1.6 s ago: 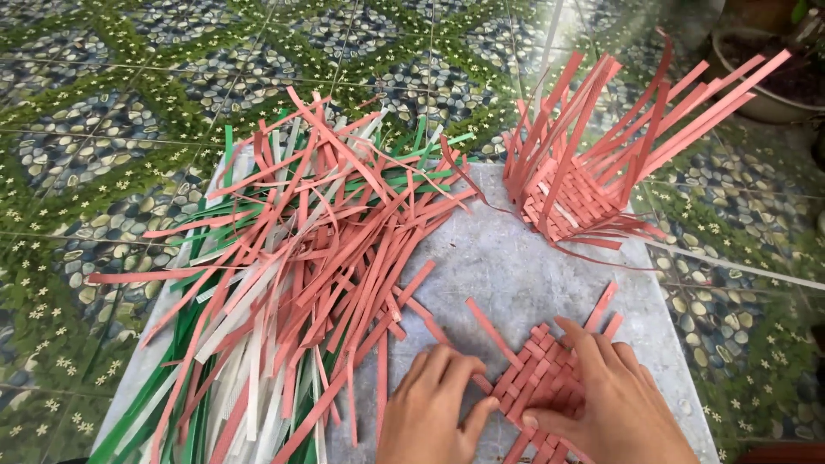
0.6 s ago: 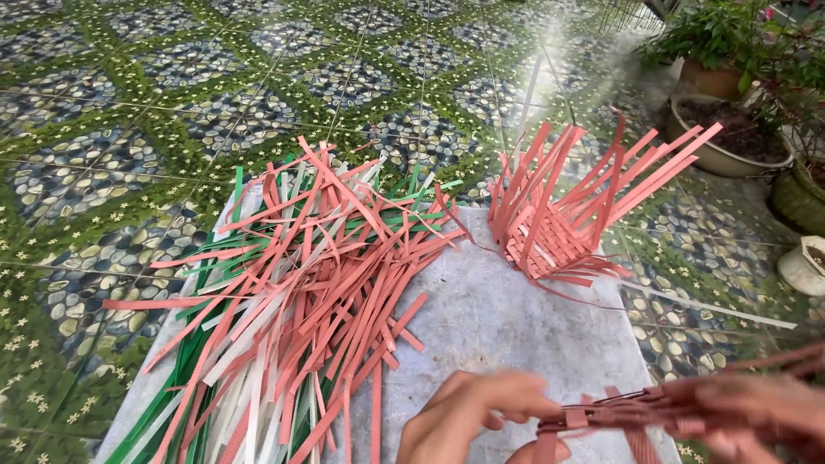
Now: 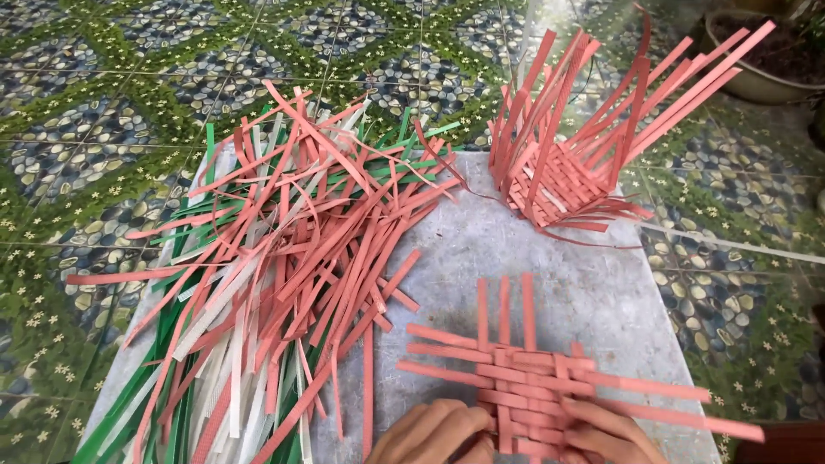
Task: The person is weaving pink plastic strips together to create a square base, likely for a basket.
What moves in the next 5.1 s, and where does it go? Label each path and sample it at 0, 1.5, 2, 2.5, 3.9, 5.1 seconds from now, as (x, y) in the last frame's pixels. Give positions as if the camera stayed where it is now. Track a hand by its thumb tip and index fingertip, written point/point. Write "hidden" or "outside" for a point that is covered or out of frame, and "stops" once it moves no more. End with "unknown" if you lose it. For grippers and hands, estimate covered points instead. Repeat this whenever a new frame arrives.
flat pink woven square base: (536, 401) (509, 399) (517, 407) (510, 404) (500, 393) (511, 409)
left hand: (474, 432)/(482, 455) (499, 427)/(484, 441) (493, 421)/(479, 448) (497, 419)/(481, 438) (489, 413)/(475, 435) (500, 405)/(500, 416)

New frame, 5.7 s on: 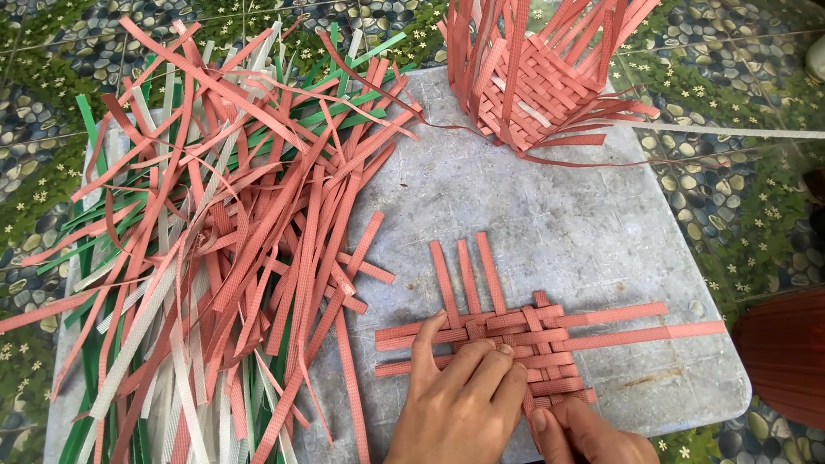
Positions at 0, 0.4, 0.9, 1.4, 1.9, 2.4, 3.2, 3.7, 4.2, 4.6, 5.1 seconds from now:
left hand: (514, 370)/(515, 377) (513, 370)/(517, 378) (517, 369)/(521, 376) (519, 373)/(517, 379) (502, 395)/(523, 344) (494, 395)/(519, 346) (505, 386)/(509, 317) (499, 397)/(507, 317) (495, 387)/(509, 317) (498, 387)/(511, 319) (507, 387)/(515, 319)
right hand: (541, 410)/(554, 446) (534, 409)/(560, 448) (536, 409)/(565, 446) (542, 400)/(556, 435) (543, 408)/(541, 421) unknown

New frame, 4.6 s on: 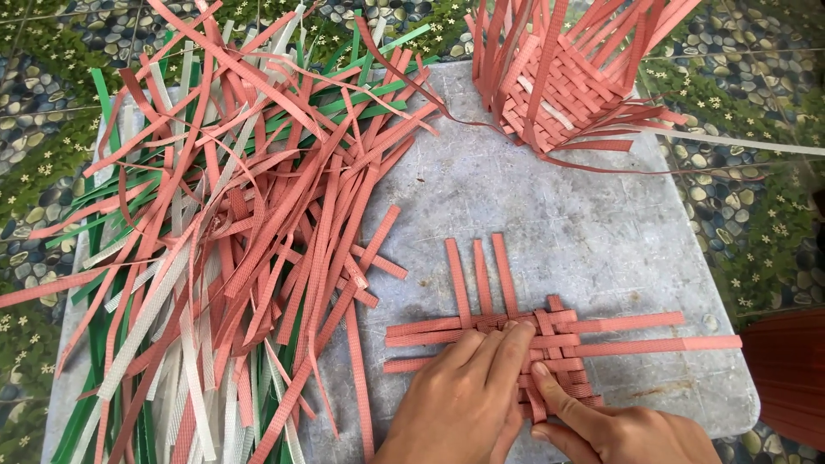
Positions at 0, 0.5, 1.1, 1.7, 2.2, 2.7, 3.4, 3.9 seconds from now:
left hand: (507, 393)/(526, 325) (518, 393)/(530, 326) (506, 374)/(519, 356) (518, 373)/(525, 351) (541, 339)/(537, 350) (549, 335)/(526, 339) (480, 361)/(514, 349) (496, 355)/(517, 323)
right hand: (549, 432)/(538, 370) (547, 427)/(538, 370) (538, 430)/(564, 374) (535, 435)/(540, 336) (543, 414)/(547, 380) (533, 413)/(547, 386) (534, 418)/(559, 375) (531, 402)/(524, 332)

